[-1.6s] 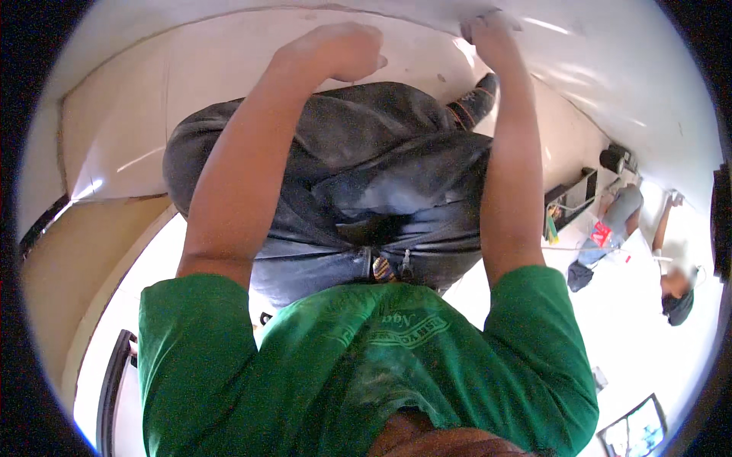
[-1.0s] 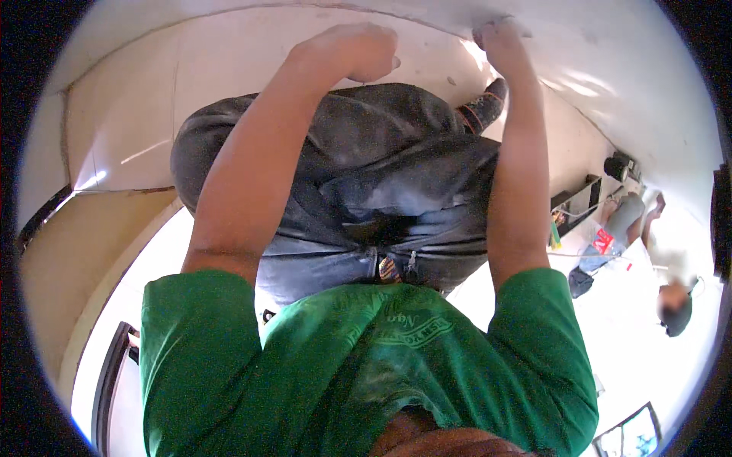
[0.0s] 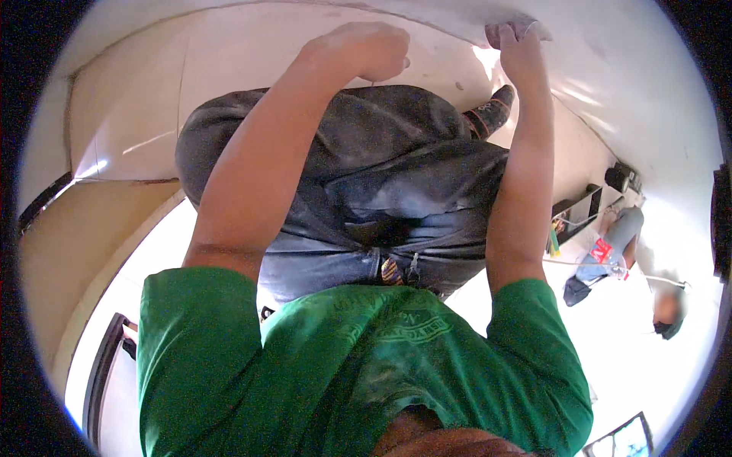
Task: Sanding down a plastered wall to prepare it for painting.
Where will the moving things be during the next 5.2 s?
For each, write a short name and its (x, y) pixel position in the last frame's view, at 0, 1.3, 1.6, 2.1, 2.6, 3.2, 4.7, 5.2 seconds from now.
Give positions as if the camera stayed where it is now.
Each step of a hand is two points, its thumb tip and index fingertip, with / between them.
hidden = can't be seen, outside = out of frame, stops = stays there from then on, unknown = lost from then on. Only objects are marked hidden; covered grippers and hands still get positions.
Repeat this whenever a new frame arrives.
folded piece of sandpaper: (508, 31) (501, 42) (503, 43) (508, 39) (517, 39) (520, 43) (527, 54) (541, 51)
right hand: (508, 26)/(501, 33) (498, 35)/(501, 37) (501, 28)/(503, 33) (496, 31)/(496, 39) (504, 32)/(507, 36) (515, 31)/(515, 31) (512, 40)/(520, 51) (539, 37)/(538, 41)

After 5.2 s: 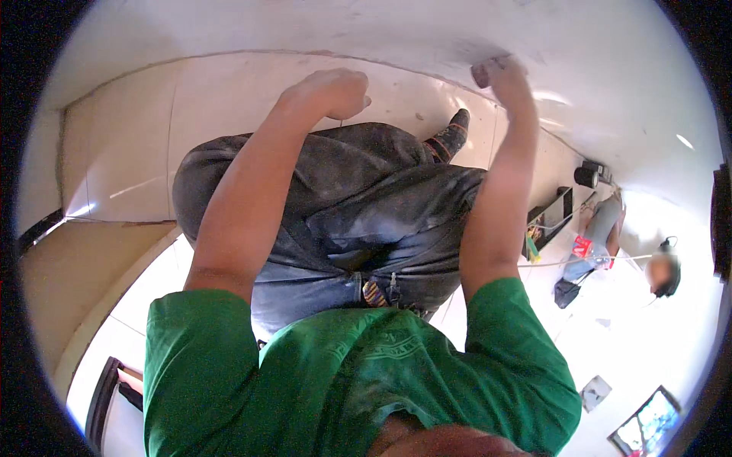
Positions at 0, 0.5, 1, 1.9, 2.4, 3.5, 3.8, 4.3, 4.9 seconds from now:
folded piece of sandpaper: (488, 71) (492, 78) (485, 88) (486, 92) (497, 82) (491, 95) (487, 94) (489, 82) (484, 76)
right hand: (484, 58)/(485, 62) (485, 75)/(487, 81) (483, 88)/(488, 96) (483, 81)/(485, 88) (498, 74)/(494, 80) (488, 87)/(490, 97) (487, 87)/(489, 98) (485, 74)/(483, 85) (476, 66)/(479, 76)

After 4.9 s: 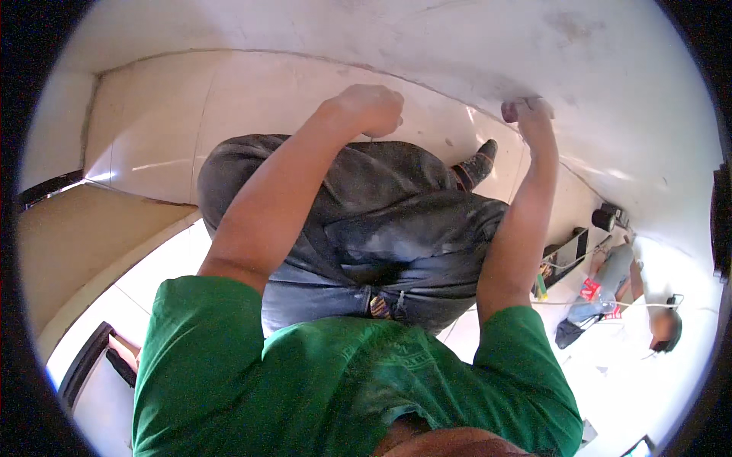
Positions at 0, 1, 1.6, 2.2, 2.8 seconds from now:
folded piece of sandpaper: (516, 110) (506, 111) (505, 113) (513, 98) (496, 99)
left hand: (399, 118)/(381, 111) (399, 118)/(381, 112) (401, 119)/(384, 113) (386, 118)/(390, 117) (385, 117)/(389, 115)
right hand: (509, 99)/(511, 108) (509, 92)/(507, 100) (501, 106)/(503, 107) (505, 92)/(504, 94) (491, 90)/(492, 95)

